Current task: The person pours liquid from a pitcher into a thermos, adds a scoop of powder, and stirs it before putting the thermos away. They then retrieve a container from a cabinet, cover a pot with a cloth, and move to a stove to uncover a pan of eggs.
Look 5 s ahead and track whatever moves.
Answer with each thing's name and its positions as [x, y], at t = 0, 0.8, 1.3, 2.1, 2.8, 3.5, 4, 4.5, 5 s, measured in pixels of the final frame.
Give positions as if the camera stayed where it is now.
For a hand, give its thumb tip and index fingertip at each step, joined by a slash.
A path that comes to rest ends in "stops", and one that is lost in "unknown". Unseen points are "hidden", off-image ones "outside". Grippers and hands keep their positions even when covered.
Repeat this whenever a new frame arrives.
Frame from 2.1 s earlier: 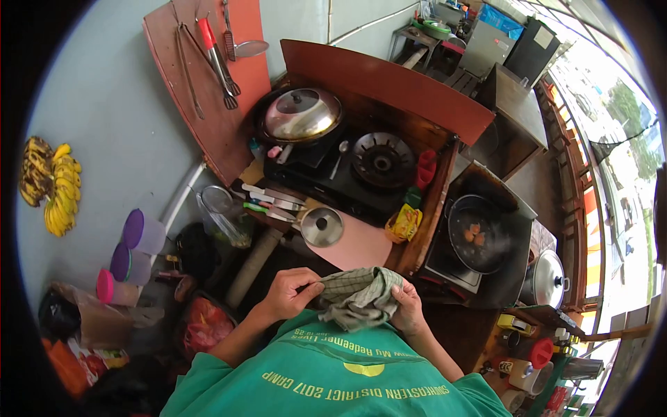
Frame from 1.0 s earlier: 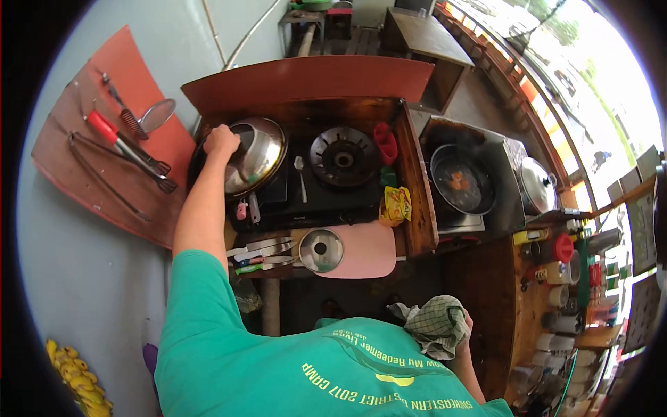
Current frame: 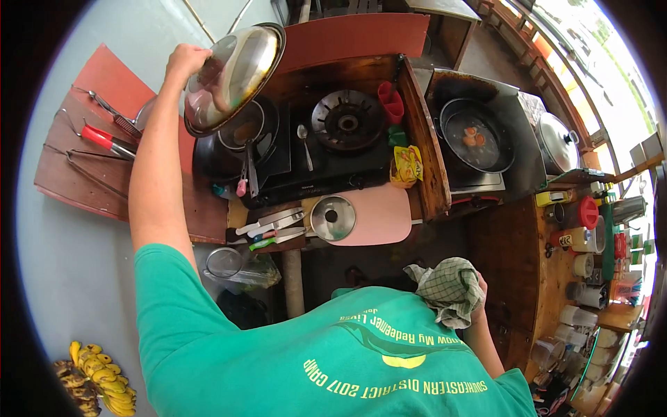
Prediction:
green checkered cloth: [449, 291] [449, 294] [449, 297] [387, 270] [254, 315] [199, 286] hidden hidden hidden
large domed steel wok lid: [232, 79] [229, 97] [236, 135] [233, 137] [233, 137] [233, 137] [240, 135] [242, 113] [456, 102]
left hand: [210, 51]/[204, 54] [210, 70]/[203, 73] [219, 118]/[210, 116] [367, 298]/[377, 273] [222, 318]/[212, 314] [186, 289]/[168, 294] [226, 114]/[216, 108] [233, 93]/[228, 88] [483, 84]/[475, 71]
right hand: [475, 272]/[460, 268] [475, 276]/[462, 272] [477, 278]/[460, 274] [399, 246]/[379, 236] [274, 313]/[279, 302] [371, 277]/[377, 267] [428, 315]/[430, 315] [455, 345]/[452, 344] [486, 365]/[484, 361]

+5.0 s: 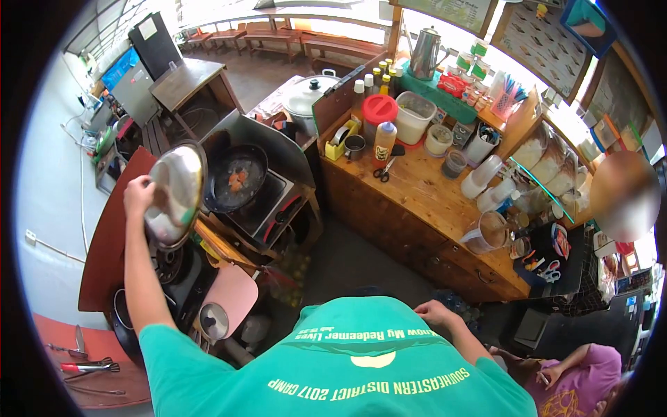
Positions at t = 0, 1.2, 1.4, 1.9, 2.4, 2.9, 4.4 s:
large domed steel wok lid: [174, 195] [236, 173] stops
clear plastic pitcher: [487, 232] [487, 232] [487, 232] [488, 235] [478, 232] [446, 252] [362, 402]
left hand: [153, 183]/[148, 178] [235, 156]/[226, 146] [255, 170]/[248, 163] [307, 256]/[300, 249] [308, 268]/[307, 256] [329, 263]/[332, 253] [291, 308]/[299, 303]
right hand: [414, 317]/[413, 315] [423, 287]/[423, 286] [442, 261]/[448, 260] [475, 230]/[466, 235] [473, 238]/[467, 238] [448, 267]/[437, 275] [349, 403]/[346, 398]

